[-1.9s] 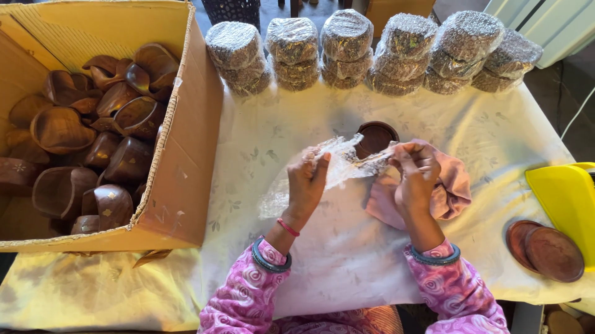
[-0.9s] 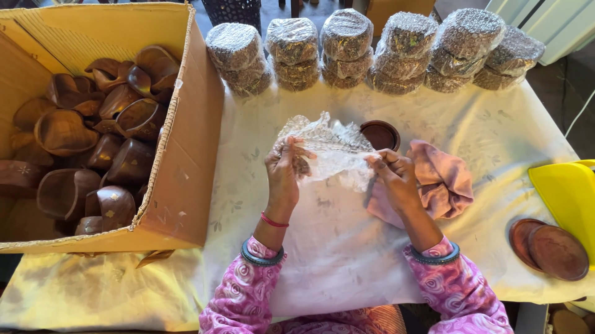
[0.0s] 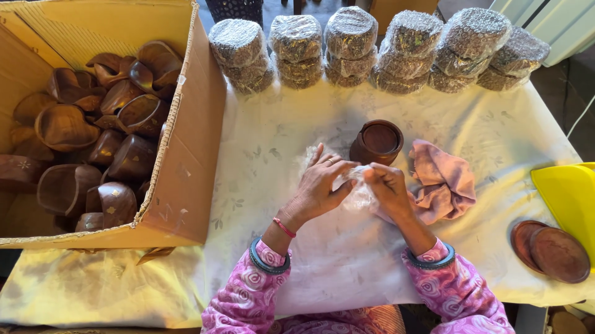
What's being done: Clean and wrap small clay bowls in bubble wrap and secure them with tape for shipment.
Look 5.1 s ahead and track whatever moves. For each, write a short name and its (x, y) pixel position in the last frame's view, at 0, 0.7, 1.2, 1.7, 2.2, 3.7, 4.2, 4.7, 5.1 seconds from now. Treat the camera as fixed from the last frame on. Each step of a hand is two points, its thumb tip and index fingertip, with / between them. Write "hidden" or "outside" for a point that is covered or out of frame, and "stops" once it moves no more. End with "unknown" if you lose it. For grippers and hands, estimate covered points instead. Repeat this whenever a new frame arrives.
bubble wrap sheet: (351, 181) (340, 167) (348, 156) (349, 156) (346, 161) (373, 125) (371, 139) (377, 138) (378, 141)
left hand: (351, 181)/(353, 164) (332, 154)/(314, 167) (341, 165)/(322, 175) (348, 175)/(336, 171) (345, 168)/(324, 177) (342, 162)/(348, 158) (350, 154)/(339, 150) (384, 167)/(393, 123) (382, 177)/(396, 124)
right hand: (368, 172)/(367, 181) (359, 171)/(361, 176) (374, 164)/(365, 154) (358, 178)/(356, 171) (361, 176)/(361, 166) (437, 148)/(421, 125) (419, 162)/(406, 136) (423, 162)/(410, 137) (405, 161)/(413, 139)

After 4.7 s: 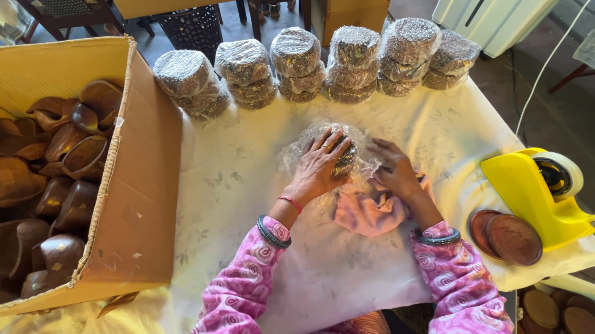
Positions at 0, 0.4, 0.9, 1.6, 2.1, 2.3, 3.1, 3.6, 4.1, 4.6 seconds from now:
bubble wrap sheet: (337, 153) (337, 157) (341, 158) (335, 155) (336, 159) (336, 160) (334, 153) (330, 151) (320, 163) (315, 163)
small brown bowl: (337, 158) (337, 158) (337, 158) (334, 157) (336, 160) (336, 161) (333, 154) (330, 154) (320, 178) (314, 180)
left hand: (347, 182)/(348, 138) (346, 191)/(351, 139) (341, 192)/(353, 139) (335, 188)/(313, 131) (331, 192)/(315, 141) (331, 192)/(311, 146) (335, 185)/(313, 149) (335, 176)/(305, 138) (327, 180)/(304, 159) (319, 172)/(292, 166)
right hand: (384, 171)/(369, 148) (365, 173)/(370, 151) (377, 151)/(377, 134) (339, 178)/(346, 131) (341, 188)/(343, 146) (341, 191)/(341, 151) (341, 171)/(338, 155) (347, 154)/(334, 163) (345, 166)/(334, 181) (337, 176)/(337, 194)

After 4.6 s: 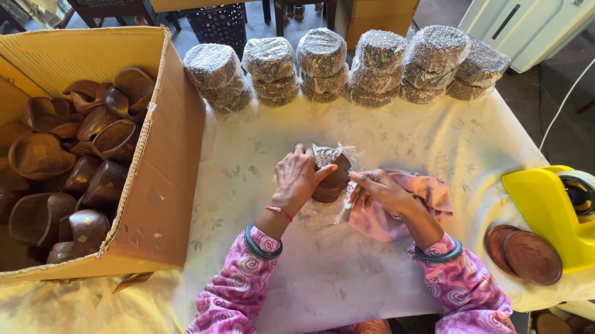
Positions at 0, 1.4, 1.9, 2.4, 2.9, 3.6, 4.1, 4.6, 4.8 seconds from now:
bubble wrap sheet: (333, 160) (335, 167) (336, 168) (340, 170) (343, 169) (345, 168) (342, 167) (335, 172) (337, 166)
left hand: (337, 169)/(309, 161) (339, 193)/(328, 163) (341, 192)/(328, 164) (341, 191)/(330, 166) (340, 191)/(331, 161) (340, 191)/(332, 161) (340, 191)/(331, 161) (339, 191)/(345, 144) (339, 191)/(340, 159)
right hand: (354, 174)/(352, 192) (366, 172)/(353, 166) (377, 169)/(365, 152) (401, 144)/(404, 130) (365, 182)/(369, 180) (381, 159)/(377, 156) (364, 164)/(359, 157) (348, 180)/(342, 162) (349, 176)/(356, 157)

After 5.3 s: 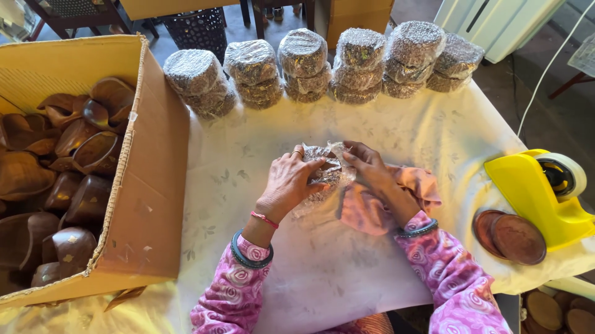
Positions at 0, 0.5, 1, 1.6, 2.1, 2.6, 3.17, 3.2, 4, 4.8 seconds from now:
bubble wrap sheet: (327, 167) (323, 171) (325, 169) (327, 168) (318, 170) (310, 174) (313, 179) stops
small brown bowl: (324, 171) (321, 174) (322, 173) (324, 172) (318, 173) (312, 177) (314, 179) stops
left hand: (324, 189)/(325, 160) (323, 191)/(323, 162) (323, 190)/(325, 163) (325, 191)/(326, 166) (324, 191)/(319, 152) (303, 189)/(297, 133) (304, 152)/(305, 147) (306, 154)/(306, 147) (301, 152)/(306, 145) (301, 208)/(296, 205)
right hand: (348, 155)/(343, 147) (352, 175)/(337, 159) (346, 169)/(342, 156) (340, 159)/(330, 145) (325, 171)/(322, 146) (326, 169)/(314, 162) stops

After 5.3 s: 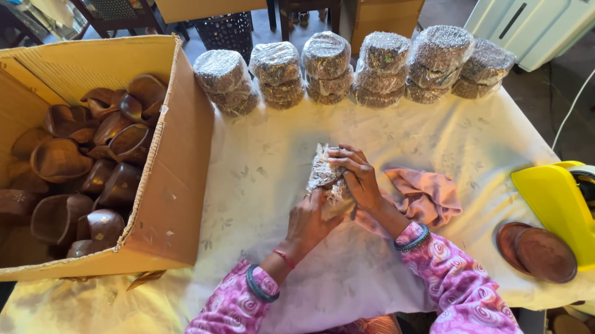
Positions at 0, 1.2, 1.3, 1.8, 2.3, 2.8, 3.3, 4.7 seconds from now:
bubble wrap sheet: (326, 173) (330, 167) (331, 170) (329, 171) (336, 172) (338, 169) stops
left hand: (340, 212)/(324, 194) (324, 192)/(316, 169) (325, 192)/(320, 174) (331, 214)/(306, 156) (344, 195)/(332, 150) (342, 195)/(341, 163) (341, 187)/(340, 166) (326, 171)/(333, 158)
right hand: (345, 171)/(330, 161) (327, 192)/(329, 162) (326, 190)/(329, 162) (327, 185)/(329, 161) (331, 181)/(333, 155) (375, 154)/(364, 135) (351, 175)/(346, 151) (367, 182)/(354, 152)

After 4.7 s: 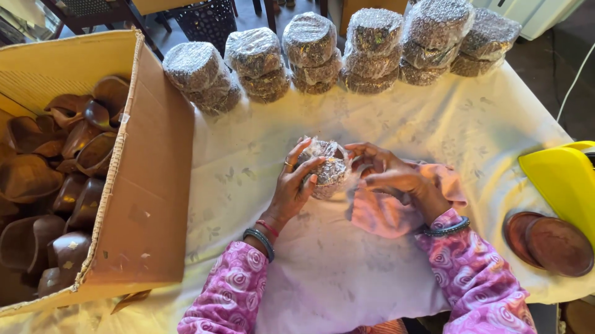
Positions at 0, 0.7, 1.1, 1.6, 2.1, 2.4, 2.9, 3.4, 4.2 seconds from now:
right hand: (362, 182)/(347, 149) (362, 171)/(351, 151) (356, 176)/(358, 164) (381, 156)/(381, 152) (560, 268)/(563, 260) outside outside outside outside

